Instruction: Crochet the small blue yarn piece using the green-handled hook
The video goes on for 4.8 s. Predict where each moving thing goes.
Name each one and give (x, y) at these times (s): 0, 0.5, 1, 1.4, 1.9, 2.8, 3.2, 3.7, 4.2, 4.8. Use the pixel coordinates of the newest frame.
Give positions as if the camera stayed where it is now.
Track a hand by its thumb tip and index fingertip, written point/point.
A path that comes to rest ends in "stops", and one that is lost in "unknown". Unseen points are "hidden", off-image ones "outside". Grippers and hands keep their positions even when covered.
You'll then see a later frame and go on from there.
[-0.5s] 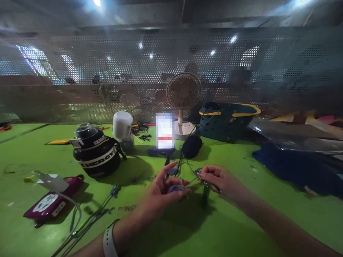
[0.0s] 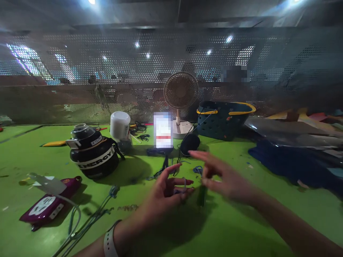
small blue crochet piece: (181, 191) (178, 194) (178, 197) (184, 205) (173, 181) (175, 183) (181, 190) (186, 198) (181, 188) (180, 185)
left hand: (190, 195)/(180, 166) (187, 200)/(178, 178) (192, 200)/(186, 184) (199, 213)/(193, 186) (174, 173)/(173, 171) (178, 178)/(175, 171) (191, 198)/(189, 196) (194, 207)/(190, 214) (188, 191)/(188, 200) (183, 183)/(184, 190)
right hand: (203, 176)/(191, 151) (188, 190)/(179, 182) (188, 166)/(181, 160) (184, 166)/(178, 152) (171, 188)/(168, 185) (181, 187)/(185, 192) (181, 175)/(188, 185) (180, 172)/(188, 181) (180, 173)/(189, 180) (182, 171)/(193, 180)

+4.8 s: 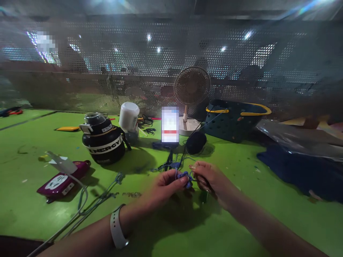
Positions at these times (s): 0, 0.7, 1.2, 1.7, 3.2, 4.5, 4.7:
small blue crochet piece: (184, 178) (187, 192) (191, 186) (193, 195) (186, 181) (183, 172) (183, 171)
blue yarn chain: (205, 168) (205, 168) (205, 168) (205, 168) (205, 168) (207, 151) (217, 154)
left hand: (189, 177)/(188, 184) (197, 194)/(193, 204) (194, 195)/(192, 191) (195, 198)/(191, 202) (187, 181)/(185, 174) (183, 174)/(181, 167) (183, 172)/(180, 165)
right hand: (188, 165)/(198, 176) (189, 162)/(196, 175) (194, 157)/(199, 171) (193, 157)/(199, 168) (190, 186)/(188, 191) (212, 146)/(212, 144) (214, 144)/(214, 142)

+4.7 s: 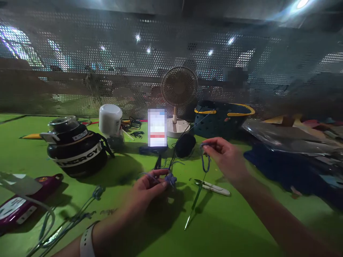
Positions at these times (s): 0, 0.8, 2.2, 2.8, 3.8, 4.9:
small blue crochet piece: (170, 180) (164, 175) (171, 184) (170, 178) (169, 179) (175, 197)
blue yarn chain: (205, 158) (187, 180) (190, 185) hidden (177, 193) (181, 211)
green-handled crochet hook: (196, 199) (181, 189) (183, 189) hidden hidden hidden
left hand: (170, 181)/(168, 172) (167, 178)/(163, 168) (171, 188)/(168, 173) (168, 182)/(165, 171) (167, 184)/(160, 182) (153, 188)/(142, 196)
right hand: (202, 147)/(202, 146) (184, 174)/(183, 176) (181, 170)/(178, 167) (175, 187)/(177, 187) (174, 187)/(180, 187) (173, 192)/(178, 189)

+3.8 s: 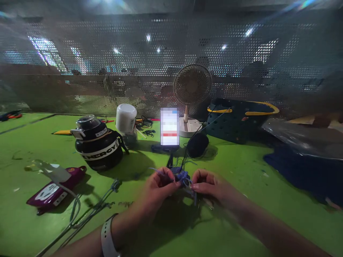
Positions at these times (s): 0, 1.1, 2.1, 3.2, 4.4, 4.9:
small blue crochet piece: (183, 178) (189, 196) (193, 187) (185, 204) (174, 224) (173, 224)
blue yarn chain: (192, 193) (195, 210) hidden hidden hidden hidden
left hand: (181, 182)/(174, 180) (167, 185)/(156, 192) (178, 194)/(187, 195) (184, 197)/(179, 197) (179, 205)/(183, 206) (179, 206)/(185, 198)
right hand: (189, 186)/(194, 187) (187, 191)/(191, 189) (190, 182)/(193, 180) (188, 188)/(186, 186) (179, 225)/(171, 225) (178, 227)/(171, 227)

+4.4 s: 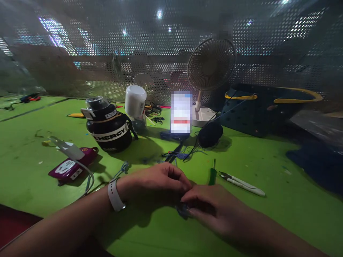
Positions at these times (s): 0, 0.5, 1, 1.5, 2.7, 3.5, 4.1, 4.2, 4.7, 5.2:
small blue crochet piece: (183, 209) (182, 209) (185, 207) (190, 190) hidden (190, 183) stops
left hand: (189, 192)/(193, 194) (190, 193)/(195, 186) (183, 201)/(192, 186) (186, 199)/(189, 182) (188, 182)/(191, 180) (181, 189)/(190, 181) (181, 180)/(188, 175) (182, 182)/(188, 176) (180, 180)/(190, 180) (174, 176)/(177, 177)
right hand: (188, 211)/(180, 210) (187, 213)/(180, 212) (200, 186)/(199, 188) (192, 197)/(189, 181) (191, 189)/(188, 181) (193, 183)/(190, 183) (195, 180)/(194, 181) (195, 179)/(195, 180) (197, 180)/(196, 182) (205, 181)/(202, 183)

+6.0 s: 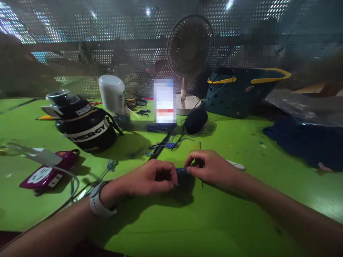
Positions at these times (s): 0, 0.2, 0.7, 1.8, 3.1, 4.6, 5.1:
small blue crochet piece: (182, 176) (182, 178) (182, 184) (186, 186) (188, 181) (185, 178) (188, 180)
left hand: (175, 188)/(177, 187) (173, 186)/(176, 185) (176, 175)/(176, 177) (183, 207)/(179, 205) (185, 203)/(180, 203) (185, 212)/(183, 210) (189, 216)/(187, 214)
right hand: (188, 169)/(185, 170) (189, 173)/(186, 174) (192, 177)/(189, 177) (188, 183)/(189, 181) (189, 176)/(197, 175) (186, 165)/(190, 175) (182, 170)/(190, 174)

